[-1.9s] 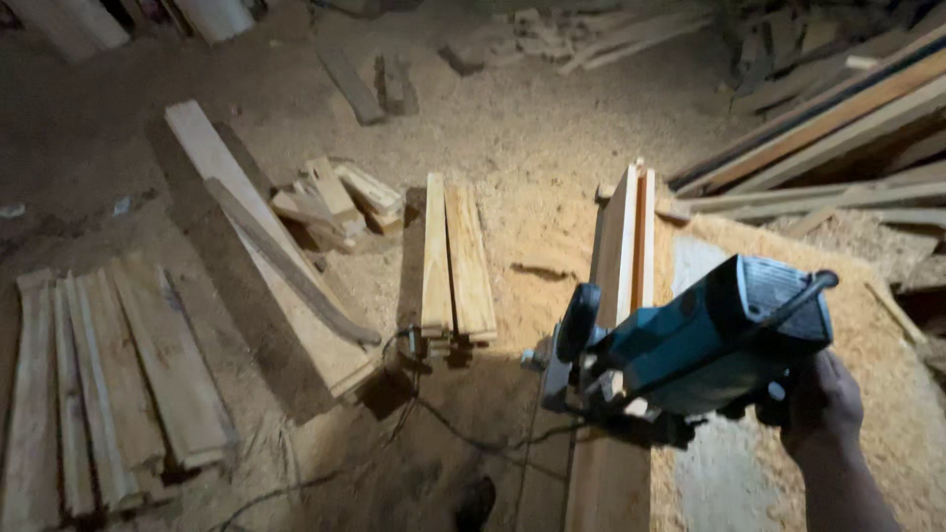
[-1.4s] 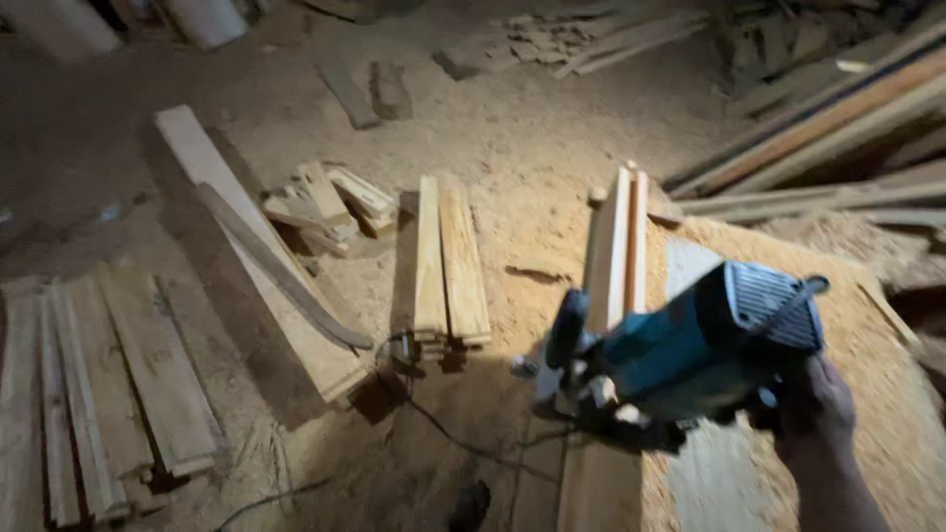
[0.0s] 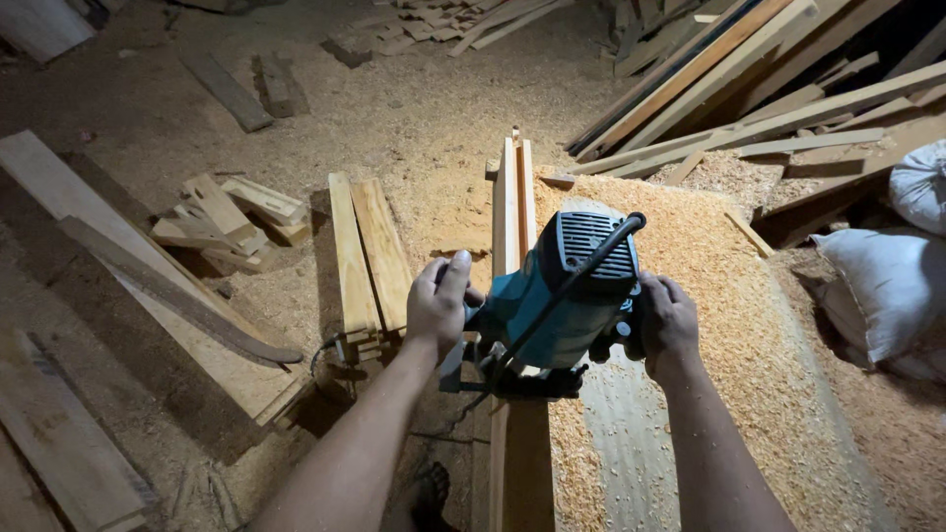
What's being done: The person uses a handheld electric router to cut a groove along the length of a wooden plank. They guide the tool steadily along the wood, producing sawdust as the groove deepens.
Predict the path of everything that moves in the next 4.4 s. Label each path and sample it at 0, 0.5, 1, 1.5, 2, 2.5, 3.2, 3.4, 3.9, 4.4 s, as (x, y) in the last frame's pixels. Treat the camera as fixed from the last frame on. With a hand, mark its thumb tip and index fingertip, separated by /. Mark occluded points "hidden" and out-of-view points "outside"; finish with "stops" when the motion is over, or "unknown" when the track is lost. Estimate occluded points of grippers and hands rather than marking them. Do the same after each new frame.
left hand: (464, 252)/(468, 281) (459, 257)/(463, 288) (459, 261)/(468, 289) (457, 263)/(466, 294) (458, 261)/(467, 291) (459, 265)/(466, 295) stops
right hand: (646, 273)/(637, 284) (643, 280)/(630, 288) (646, 280)/(631, 288) (645, 281)/(633, 291) (645, 283)/(632, 293) (647, 287)/(635, 293) stops

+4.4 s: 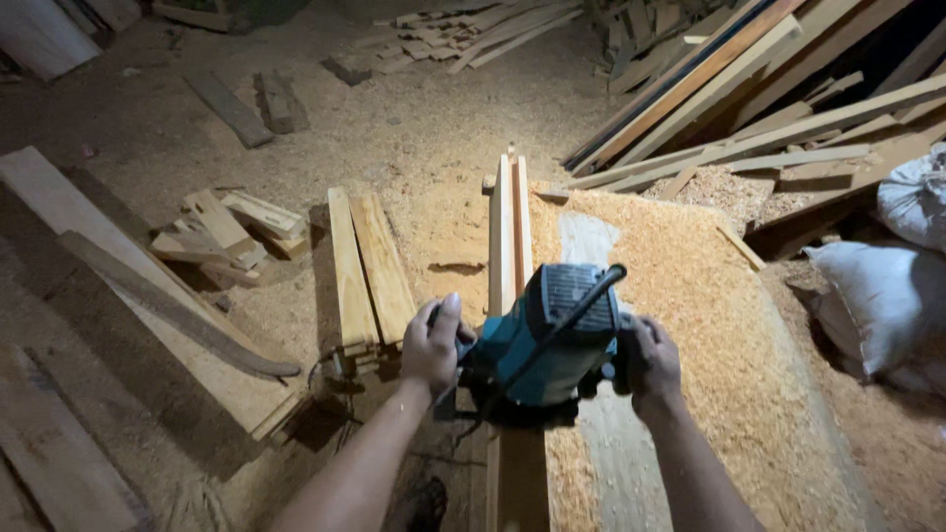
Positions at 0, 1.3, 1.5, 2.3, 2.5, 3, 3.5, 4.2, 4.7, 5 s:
teal and black electric router: (544, 343) (542, 350) (548, 346) (543, 351) (546, 345) (543, 353) (549, 350) (555, 352) stops
right hand: (635, 316)/(622, 321) (633, 321)/(620, 327) (638, 319)/(626, 328) (632, 323)/(619, 329) (636, 318)/(627, 330) (637, 323)/(623, 330) (640, 320)/(627, 325) (645, 320)/(636, 335) (650, 327)/(638, 337) (643, 329)/(629, 336)

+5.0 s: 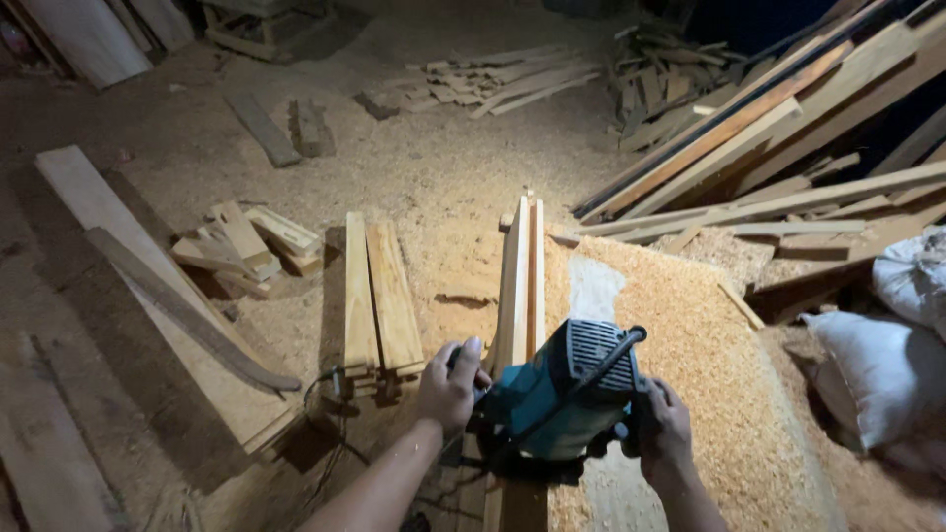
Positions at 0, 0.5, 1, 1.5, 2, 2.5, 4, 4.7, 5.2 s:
right hand: (647, 379)/(632, 386) (653, 381)/(638, 388) (652, 380)/(637, 388) (655, 377)/(641, 388) (653, 379)/(641, 389) (650, 381)/(637, 386) (649, 385)/(637, 396) (652, 384)/(640, 397) (655, 392)/(641, 403)

